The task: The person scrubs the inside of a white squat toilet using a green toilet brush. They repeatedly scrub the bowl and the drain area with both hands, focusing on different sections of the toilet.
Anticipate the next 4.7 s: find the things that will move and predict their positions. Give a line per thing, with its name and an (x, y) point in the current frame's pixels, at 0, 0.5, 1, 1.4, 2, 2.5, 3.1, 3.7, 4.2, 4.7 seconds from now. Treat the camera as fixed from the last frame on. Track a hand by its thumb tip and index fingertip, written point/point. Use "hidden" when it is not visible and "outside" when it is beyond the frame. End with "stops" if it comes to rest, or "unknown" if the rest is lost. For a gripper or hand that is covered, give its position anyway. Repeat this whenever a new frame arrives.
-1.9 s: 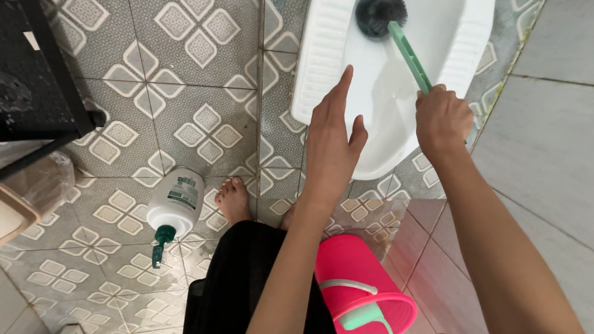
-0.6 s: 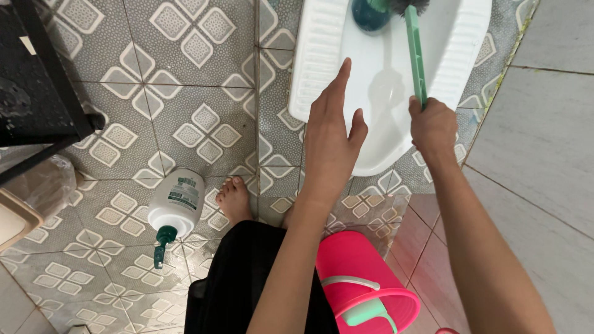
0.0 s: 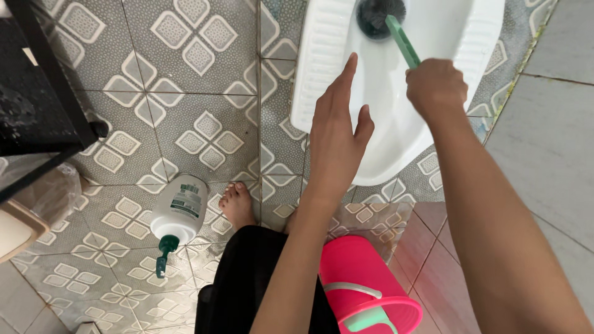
green toilet brush: (403, 44) (410, 53) (433, 39) (427, 28) (418, 32) (385, 62) (424, 27) (407, 48) (408, 57) (400, 49)
left hand: (365, 112)/(350, 57) (368, 109)/(353, 51) (363, 115)/(350, 58) (365, 108)/(351, 52) (366, 108)/(355, 52) (368, 115)/(355, 62) (365, 115)/(354, 64) (364, 119)/(353, 68) (365, 125)/(355, 73) (366, 114)/(355, 58)
right hand: (410, 74)/(425, 84) (422, 84)/(433, 106) (441, 72)/(456, 93) (436, 50)/(464, 54) (429, 50)/(449, 56) (381, 105)/(387, 125) (431, 46)/(460, 44) (412, 77)/(428, 95) (416, 113)/(429, 99) unknown

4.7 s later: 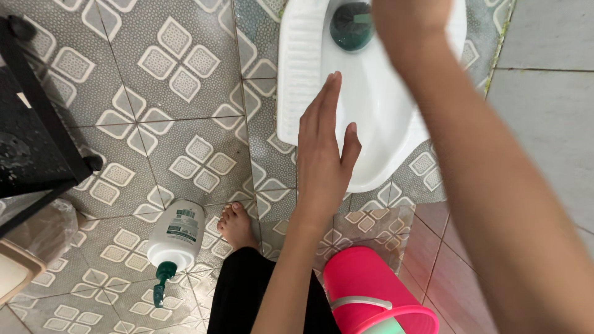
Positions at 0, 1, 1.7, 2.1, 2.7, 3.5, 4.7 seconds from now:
green toilet brush: (385, 58) (365, 44) (360, 71) (360, 53) (362, 75) (393, 58) (404, 66)
left hand: (352, 128)/(333, 76) (347, 123)/(339, 72) (350, 126)/(347, 74) (353, 129)/(350, 77) (351, 125)/(345, 72) (353, 122)/(347, 69) (349, 121)/(341, 66)

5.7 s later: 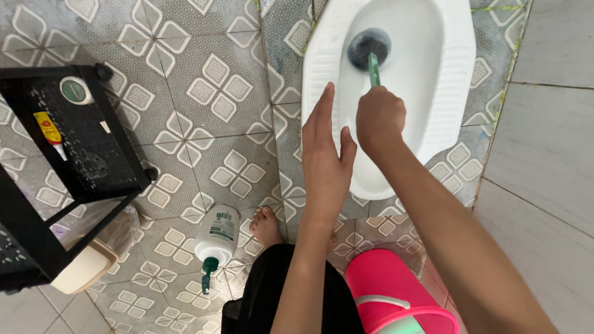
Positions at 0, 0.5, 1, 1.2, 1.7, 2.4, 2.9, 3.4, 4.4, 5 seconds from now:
green toilet brush: (374, 71) (396, 77) (413, 76) (400, 85) (384, 86) (417, 79) (388, 71) (373, 80) (414, 78) (392, 79)
left hand: (347, 131)/(328, 87) (348, 137)/(330, 90) (355, 140)/(339, 96) (372, 131)/(353, 90) (370, 107)/(348, 65) (342, 139)/(332, 93) (336, 138)/(323, 94) (333, 140)/(321, 95) (341, 163)/(330, 119) (354, 186)/(341, 145)
right hand: (376, 118)/(380, 110) (410, 111)/(422, 106) (430, 111)/(441, 110) (422, 116)/(433, 113) (384, 121)/(389, 110) (434, 114)/(442, 106) (404, 119)/(410, 100) (375, 125)/(388, 107) (439, 118)/(444, 106) (407, 123)/(416, 103)

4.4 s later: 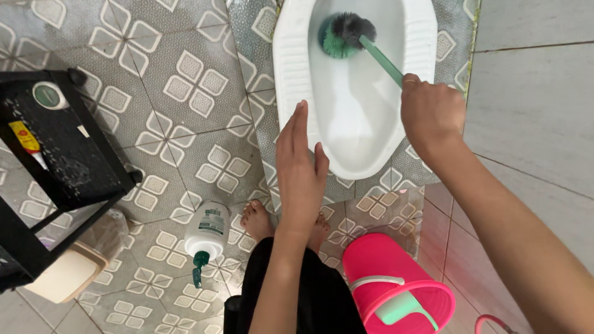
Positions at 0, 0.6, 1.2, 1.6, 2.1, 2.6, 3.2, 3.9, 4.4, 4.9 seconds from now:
green toilet brush: (384, 62) (365, 66) (384, 69) (404, 62) (389, 63) (380, 75) (382, 76) (406, 61) (384, 60) (389, 72)
left hand: (318, 147)/(302, 104) (333, 169)/(315, 129) (346, 161)/(321, 122) (352, 159)/(333, 117) (353, 158)/(334, 116) (356, 156)/(329, 113) (356, 154)/(329, 110) (355, 153)/(325, 110) (356, 154)/(320, 112) (356, 153)/(319, 109)
right hand: (412, 99)/(416, 87) (383, 108)/(390, 87) (400, 110)/(411, 96) (430, 100)/(442, 91) (408, 89)/(432, 92) (401, 113)/(414, 112) (397, 101)/(416, 115) (428, 92)/(452, 103) (411, 88)/(419, 90) (408, 95)/(429, 107)

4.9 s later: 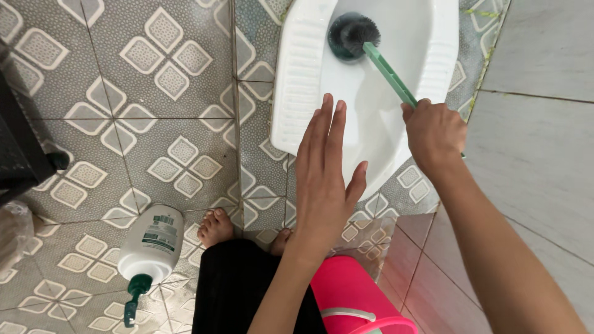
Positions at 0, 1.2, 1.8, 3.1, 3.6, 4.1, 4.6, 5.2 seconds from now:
green toilet brush: (391, 75) (393, 69) (386, 76) (382, 75) (385, 77) (435, 68) (397, 58) (369, 85)
right hand: (406, 105)/(422, 121) (410, 101)/(423, 110) (398, 109)/(412, 129) (398, 117)/(405, 124) (395, 114)/(407, 139) (448, 101)/(476, 118) (415, 89)/(429, 100) (373, 123)/(381, 144)

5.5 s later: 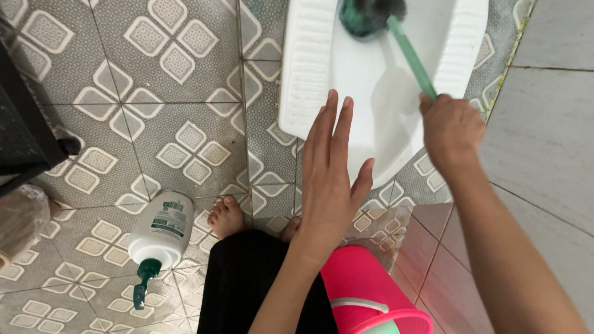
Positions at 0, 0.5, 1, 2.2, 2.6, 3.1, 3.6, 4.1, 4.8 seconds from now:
green toilet brush: (411, 57) (441, 45) (406, 63) (428, 55) (428, 77) (414, 62) (420, 44) (429, 54) (379, 35)
left hand: (369, 161)/(346, 101) (367, 159)/(346, 101) (366, 159)/(343, 102) (363, 160)/(341, 104) (361, 160)/(336, 104) (361, 160)/(336, 104) (360, 159)/(332, 102) (368, 157)/(345, 94) (376, 139)/(351, 71)
right hand: (423, 96)/(441, 116) (469, 80)/(490, 88) (417, 103)/(435, 118) (436, 91)/(446, 129) (447, 120)/(472, 143) (428, 101)/(448, 125) (436, 82)/(458, 106) (475, 75)/(473, 66) (420, 61)/(419, 54)

